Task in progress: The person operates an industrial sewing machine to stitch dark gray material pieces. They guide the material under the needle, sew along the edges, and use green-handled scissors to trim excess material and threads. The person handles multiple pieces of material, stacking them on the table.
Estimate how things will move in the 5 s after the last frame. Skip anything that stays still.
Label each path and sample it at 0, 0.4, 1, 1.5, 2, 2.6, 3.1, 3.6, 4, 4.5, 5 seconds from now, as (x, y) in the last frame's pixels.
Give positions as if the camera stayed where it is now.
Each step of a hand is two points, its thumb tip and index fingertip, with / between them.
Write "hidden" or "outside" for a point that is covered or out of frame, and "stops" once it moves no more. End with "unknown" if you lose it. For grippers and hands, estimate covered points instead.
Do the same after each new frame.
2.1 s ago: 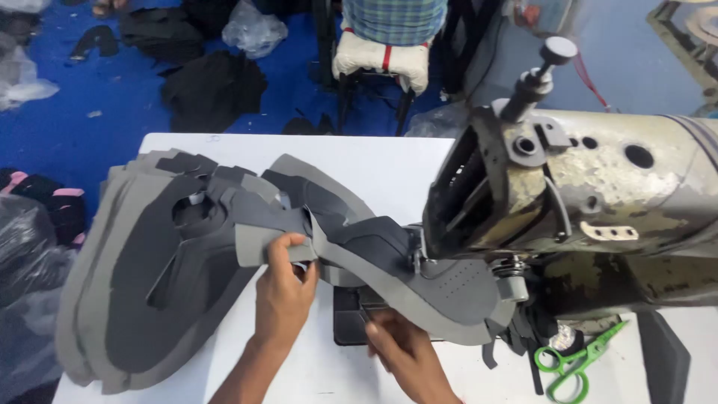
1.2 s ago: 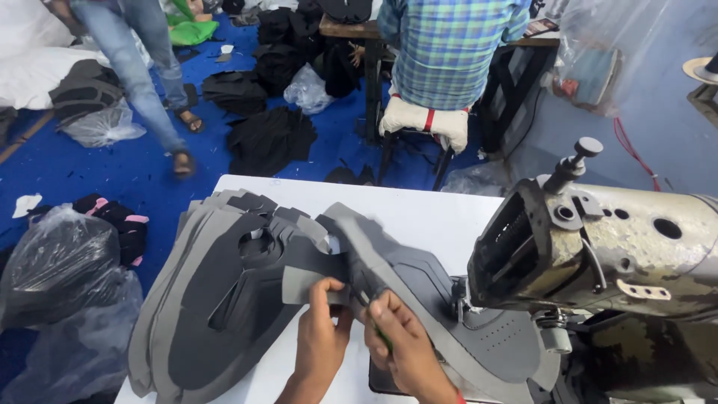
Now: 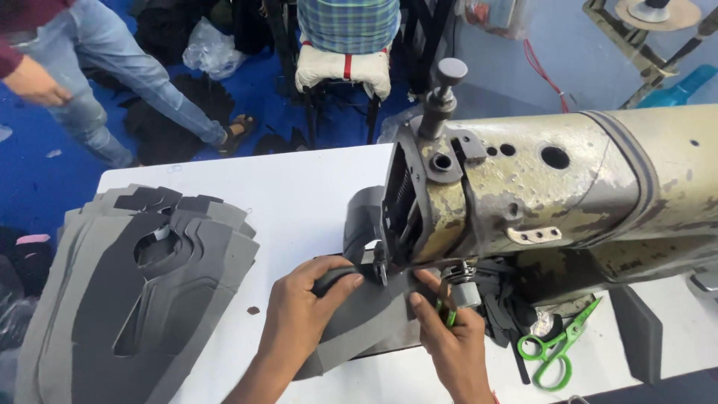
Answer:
green-handled thread snips: (447, 311) (442, 298) (471, 339) (473, 322) (462, 314) (449, 304) (444, 298) (440, 291) (439, 299) (459, 355) (478, 346)
gray shoe upper piece: (366, 301) (365, 300) (385, 292) (391, 291) (378, 279) (379, 283) (367, 279) (365, 280) (368, 273) (351, 232) (350, 276)
left hand: (360, 282)/(351, 273) (353, 278)/(345, 275) (380, 348)/(366, 300) (380, 333)/(366, 291) (374, 299)/(359, 258) (372, 292)/(362, 252) (366, 303)/(341, 250) (357, 271)/(369, 215) (357, 252)/(388, 233) (352, 260)/(331, 237) (347, 249)/(331, 230)
right hand: (415, 301)/(419, 274) (418, 288)/(416, 276) (438, 343)/(440, 310) (439, 317)/(444, 287) (429, 286)/(436, 286) (419, 305)/(419, 279) (411, 277)/(410, 275) (408, 281)/(407, 281) (409, 288)/(409, 283) (437, 352)/(434, 348) (471, 248)/(473, 246)

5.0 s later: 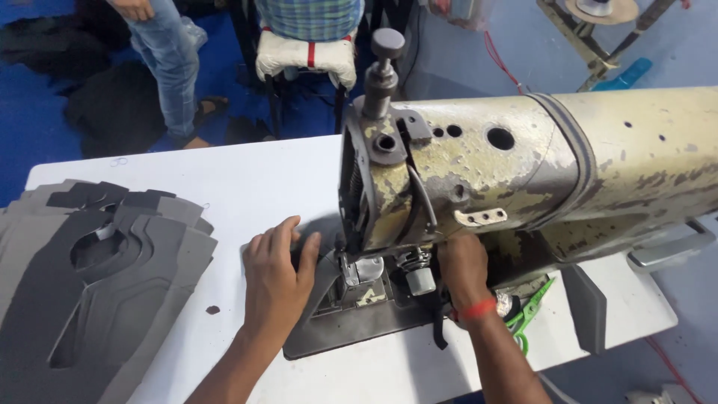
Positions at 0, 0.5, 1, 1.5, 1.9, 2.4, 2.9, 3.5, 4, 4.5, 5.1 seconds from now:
green-handled thread snips: (446, 334) (466, 323) (489, 311) (478, 340) (558, 362) outside outside outside outside outside outside
gray shoe upper piece: (319, 269) (296, 269) stops
gray shoe upper piece: (81, 305) (81, 305) (82, 317) (46, 314) outside (413, 379) (392, 403) outside (386, 396) (397, 392) (399, 387)
narrow black fabric strip: hidden hidden (450, 309) (438, 342) (502, 293) (466, 368) (412, 376) (414, 378) (390, 379) (381, 374) (383, 370)
left hand: (314, 241)/(298, 222) (187, 347)/(178, 334) (73, 343)/outside (27, 351)/outside outside outside/(396, 386) outside outside outside outside/(371, 396) outside/(371, 385)
right hand: (440, 239)/(441, 236) (451, 224)/(456, 207) (460, 310)/(457, 298) (442, 344)/(441, 325) (516, 354)/(521, 325) outside/(495, 380) outside/(427, 393) outside/(427, 396) outside outside/(468, 385) outside/(469, 394)

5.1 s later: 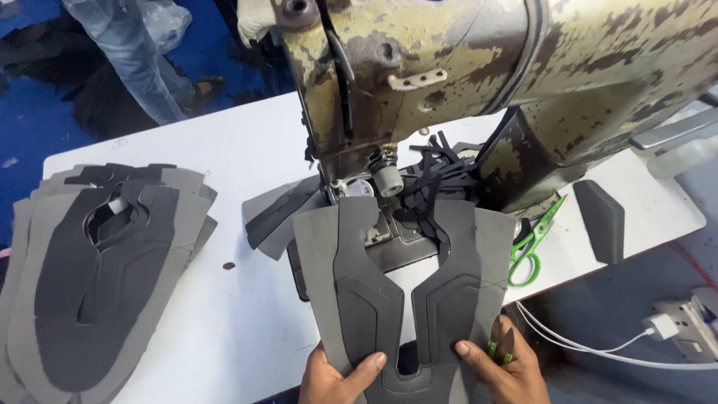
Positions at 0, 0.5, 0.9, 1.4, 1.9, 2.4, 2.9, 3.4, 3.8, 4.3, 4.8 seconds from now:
green-handled thread snips: (500, 349) (499, 351) (502, 351) (516, 336) (457, 311) (454, 324) (440, 323) (389, 277) (377, 265) (360, 241) (382, 228)
gray shoe upper piece: (397, 320) (396, 324) (398, 324) (389, 327) (381, 318) (380, 313) (379, 296) (319, 262) (310, 248) (301, 237) (314, 241)
narrow black fabric strip: (379, 305) (378, 307) (380, 305) (389, 314) (395, 314) (387, 310) (383, 310) (321, 283) (315, 267) (302, 250) (325, 244)
left hand: (377, 358)/(370, 320) (377, 360)/(371, 323) (377, 359)/(366, 326) (381, 370)/(379, 325) (390, 383)/(383, 325) (376, 326)/(373, 300) (371, 292)/(369, 281) (332, 232)/(350, 216) (326, 224)/(322, 218) (315, 207)/(326, 192) (318, 223)/(327, 191)
right hand: (465, 346)/(469, 323) (466, 349)/(474, 327) (467, 352)/(479, 338) (484, 331)/(504, 301) (406, 330)/(409, 281) (405, 323)/(426, 310) (403, 317)/(410, 310) (346, 280)/(347, 259) (337, 267)/(340, 250) (325, 242)/(326, 226) (346, 233)/(360, 205)

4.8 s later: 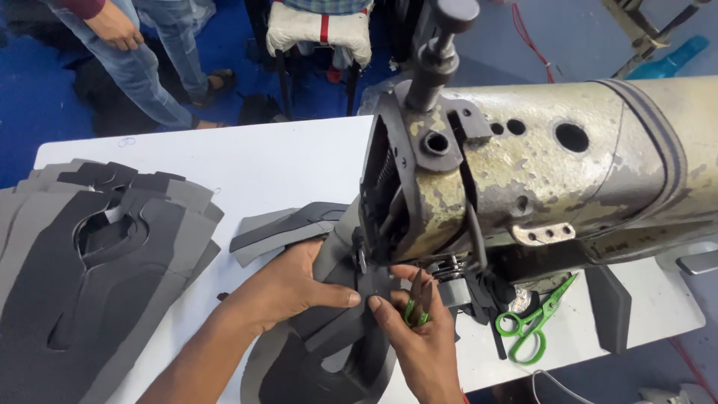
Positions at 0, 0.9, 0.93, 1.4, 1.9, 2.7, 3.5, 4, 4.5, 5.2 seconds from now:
green-handled thread snips: (417, 302) (482, 329) (484, 330) (514, 342) (498, 360) (490, 357) (495, 349) (489, 308) (438, 370) (397, 389)
gray shoe upper piece: (286, 230) (286, 230) (286, 230) (286, 230) (286, 230) (286, 230) (286, 230) (286, 230) (286, 230) (265, 182)
gray shoe upper piece: (342, 309) (359, 303) (361, 303) (383, 303) (376, 304) (378, 308) (381, 297) (366, 277) (358, 268) (364, 275)
narrow black fabric strip: (353, 314) (367, 294) (367, 294) (377, 289) (369, 287) (370, 288) (374, 277) hidden hidden hidden
left hand: (356, 299)/(362, 251) (357, 281)/(353, 256) (358, 280)/(353, 256) (355, 273)/(341, 248) (366, 294)/(358, 279) (363, 303)/(361, 282) (371, 301)/(358, 280) (363, 280)/(350, 258) (347, 281)/(337, 250) (313, 235)/(291, 208)
right hand: (377, 302)/(394, 269) (406, 285)/(410, 283) (425, 290)/(429, 281) (476, 327)/(477, 310) (457, 342)/(475, 308) (434, 354)/(456, 306) (441, 341)/(464, 298) (435, 301)/(453, 261) (417, 366)/(414, 363) (412, 369)/(377, 381)

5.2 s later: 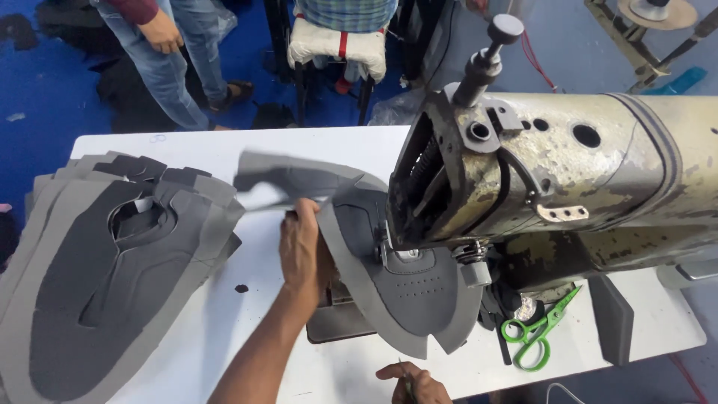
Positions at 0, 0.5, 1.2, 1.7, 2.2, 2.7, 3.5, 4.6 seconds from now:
green-handled thread snips: (408, 383) (328, 313) (376, 325) (414, 335) (450, 278) (459, 290) (473, 308) (639, 325)
gray shoe upper piece: (286, 182) (210, 240) (231, 162) hidden hidden hidden hidden hidden
gray shoe upper piece: (387, 269) (387, 269) (387, 269) (384, 270) (366, 289) (369, 282) (389, 274) (391, 275)
left hand: (335, 230)/(316, 203) (278, 278)/(259, 260) (229, 243)/(220, 200) (358, 211)/(346, 191) (357, 264)/(348, 254) (358, 273)/(352, 268) (384, 320)/(367, 273) (388, 296)/(371, 260)
right hand: (424, 363)/(388, 376) (331, 320)/(334, 321) (290, 337)/(291, 327) (386, 335)/(396, 288) (424, 265)/(425, 261) (427, 251)/(426, 264) (442, 306)/(451, 308) (606, 304)/(598, 286)

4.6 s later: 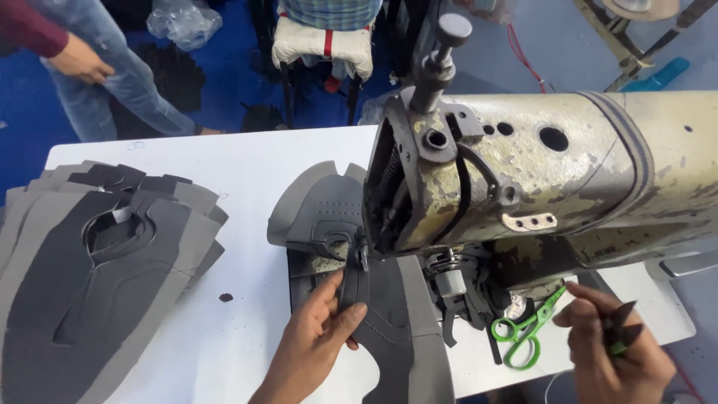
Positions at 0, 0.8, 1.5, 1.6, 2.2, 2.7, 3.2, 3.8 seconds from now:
green-handled thread snips: (618, 332) (441, 316) (412, 353) (415, 360) (414, 330) (408, 318) (406, 316) (421, 333)
gray shoe upper piece: (370, 281) (378, 285) (328, 317) (324, 318) (268, 251) (302, 269) (285, 294) outside
left hand: (361, 305)/(348, 266) (359, 292)/(361, 271) (324, 332)/(319, 299) (313, 333)/(302, 300) (272, 276)/(263, 240) (360, 257)/(360, 227) (346, 231)/(354, 218) (433, 343)/(413, 341)
right hand: (585, 310)/(578, 291) (412, 312)/(414, 277) (381, 359)/(386, 306) (385, 360)/(388, 312) (401, 337)/(415, 307) (411, 331)/(422, 311) (411, 333)/(420, 314) (432, 367)/(433, 356)

